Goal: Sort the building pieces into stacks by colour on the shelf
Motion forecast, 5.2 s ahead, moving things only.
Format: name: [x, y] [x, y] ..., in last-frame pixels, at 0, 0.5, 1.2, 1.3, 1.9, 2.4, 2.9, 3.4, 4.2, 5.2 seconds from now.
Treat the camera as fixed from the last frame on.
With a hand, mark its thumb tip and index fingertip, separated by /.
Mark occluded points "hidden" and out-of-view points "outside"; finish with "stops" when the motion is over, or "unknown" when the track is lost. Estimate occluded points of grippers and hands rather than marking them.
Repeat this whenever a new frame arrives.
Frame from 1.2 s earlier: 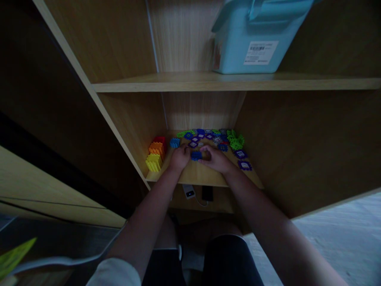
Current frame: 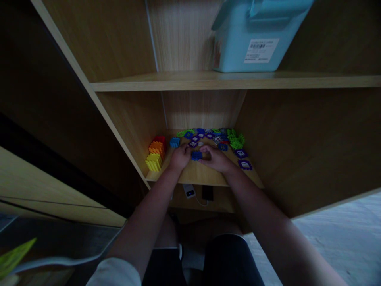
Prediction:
blue square tile: [223, 147] [223, 147] [223, 147] [223, 147] [216, 146] [215, 147] [199, 147] [196, 149] [196, 149] hidden
right hand: [199, 161]/[199, 152] [200, 158]/[201, 150] [200, 159]/[200, 150] [200, 158]/[200, 150] [216, 151]/[215, 147] [216, 151]/[215, 149] [204, 150]/[206, 147] [199, 155]/[203, 151] stops

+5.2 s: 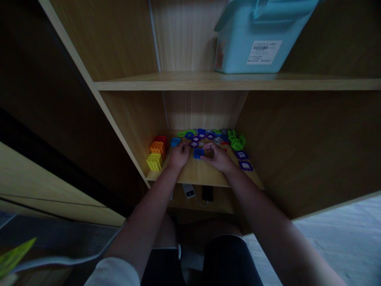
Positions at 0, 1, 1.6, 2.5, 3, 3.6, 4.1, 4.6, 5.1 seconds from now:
blue square tile: hidden hidden hidden [217, 138] [216, 138] [212, 137] [201, 146] [195, 147] [192, 146]
left hand: [187, 145]/[190, 148] [187, 145]/[190, 147] [188, 146]/[191, 148] [189, 147]/[191, 149] [189, 147]/[191, 149] [190, 146]/[192, 148] [197, 148]/[197, 150] [191, 144]/[193, 143] [193, 145]/[193, 138]
right hand: [201, 156]/[204, 149] [201, 157]/[203, 149] [202, 154]/[204, 148] [218, 143]/[217, 143] [214, 141]/[217, 141] [218, 139]/[215, 137] [204, 148]/[203, 141] [198, 153]/[199, 154] [198, 154]/[195, 149]

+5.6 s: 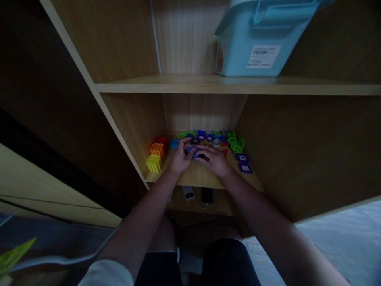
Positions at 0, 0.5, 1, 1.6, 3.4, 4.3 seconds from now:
blue square tile: [191, 150] [199, 151] hidden hidden hidden hidden
blue square tile: hidden hidden hidden hidden [221, 134] [194, 148]
left hand: [196, 149]/[191, 140] [188, 147]/[191, 145] [188, 149]/[191, 150] [188, 150]/[192, 150] [188, 149]/[192, 150] [189, 145]/[191, 151]
right hand: [196, 159]/[195, 155] [202, 156]/[206, 149] [201, 157]/[204, 151] [201, 158]/[204, 151] [224, 130]/[225, 131] [201, 154]/[197, 151]

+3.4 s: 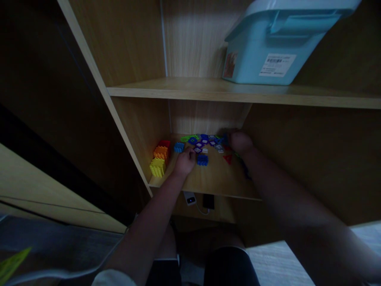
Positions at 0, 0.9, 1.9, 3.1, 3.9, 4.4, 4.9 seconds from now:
blue square tile: [225, 139] [199, 152] [205, 155] hidden hidden hidden hidden
right hand: [228, 135]/[229, 136] [206, 159]/[202, 156] [207, 160]/[212, 153] [206, 162]/[209, 154] [209, 156]/[210, 154] [215, 152]/[212, 153] [226, 150]/[225, 142]

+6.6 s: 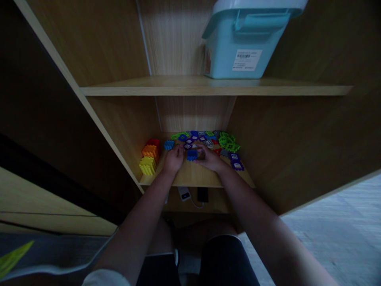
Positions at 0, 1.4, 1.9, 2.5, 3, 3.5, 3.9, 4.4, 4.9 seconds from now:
stack of dark blue square tiles: [192, 155] [170, 154] stops
dark blue triangle tile: hidden hidden hidden hidden hidden [195, 131] [200, 127] [209, 136] [206, 140]
right hand: [194, 162]/[194, 147] [171, 161]/[174, 147] [170, 159]/[173, 145] [189, 144]/[189, 143] [189, 138]/[192, 139] [193, 138]/[193, 135] [201, 131]/[199, 130] [209, 142]/[207, 138] [209, 143]/[206, 141]

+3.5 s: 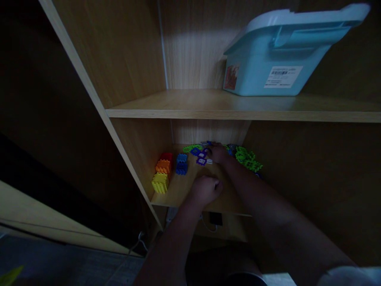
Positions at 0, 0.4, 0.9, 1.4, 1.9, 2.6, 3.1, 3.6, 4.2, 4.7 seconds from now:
dark blue triangle tile: [209, 144] [215, 140] [225, 151] [223, 156] [219, 156] [216, 157] [212, 166] [215, 164] [214, 170] [215, 173]
dark blue triangle tile: [195, 152] [195, 152] [195, 152] hidden hidden [194, 144] [202, 156] [210, 173] stops
left hand: [220, 184]/[217, 190] [218, 178]/[217, 180] [211, 158]/[201, 154] [208, 155]/[201, 151] [206, 155]/[198, 150] [204, 152]/[196, 146] [204, 155]/[205, 153] [203, 169]/[205, 169] [201, 165]/[203, 167] [202, 166]/[204, 168]
right hand: [207, 151]/[207, 147] [217, 145]/[213, 144] [226, 158]/[223, 153] [226, 158]/[222, 156] [224, 159]/[220, 157] [218, 162]/[215, 161] [211, 172]/[216, 172] [219, 167]/[221, 162] [214, 177]/[216, 168] [214, 178]/[215, 169]

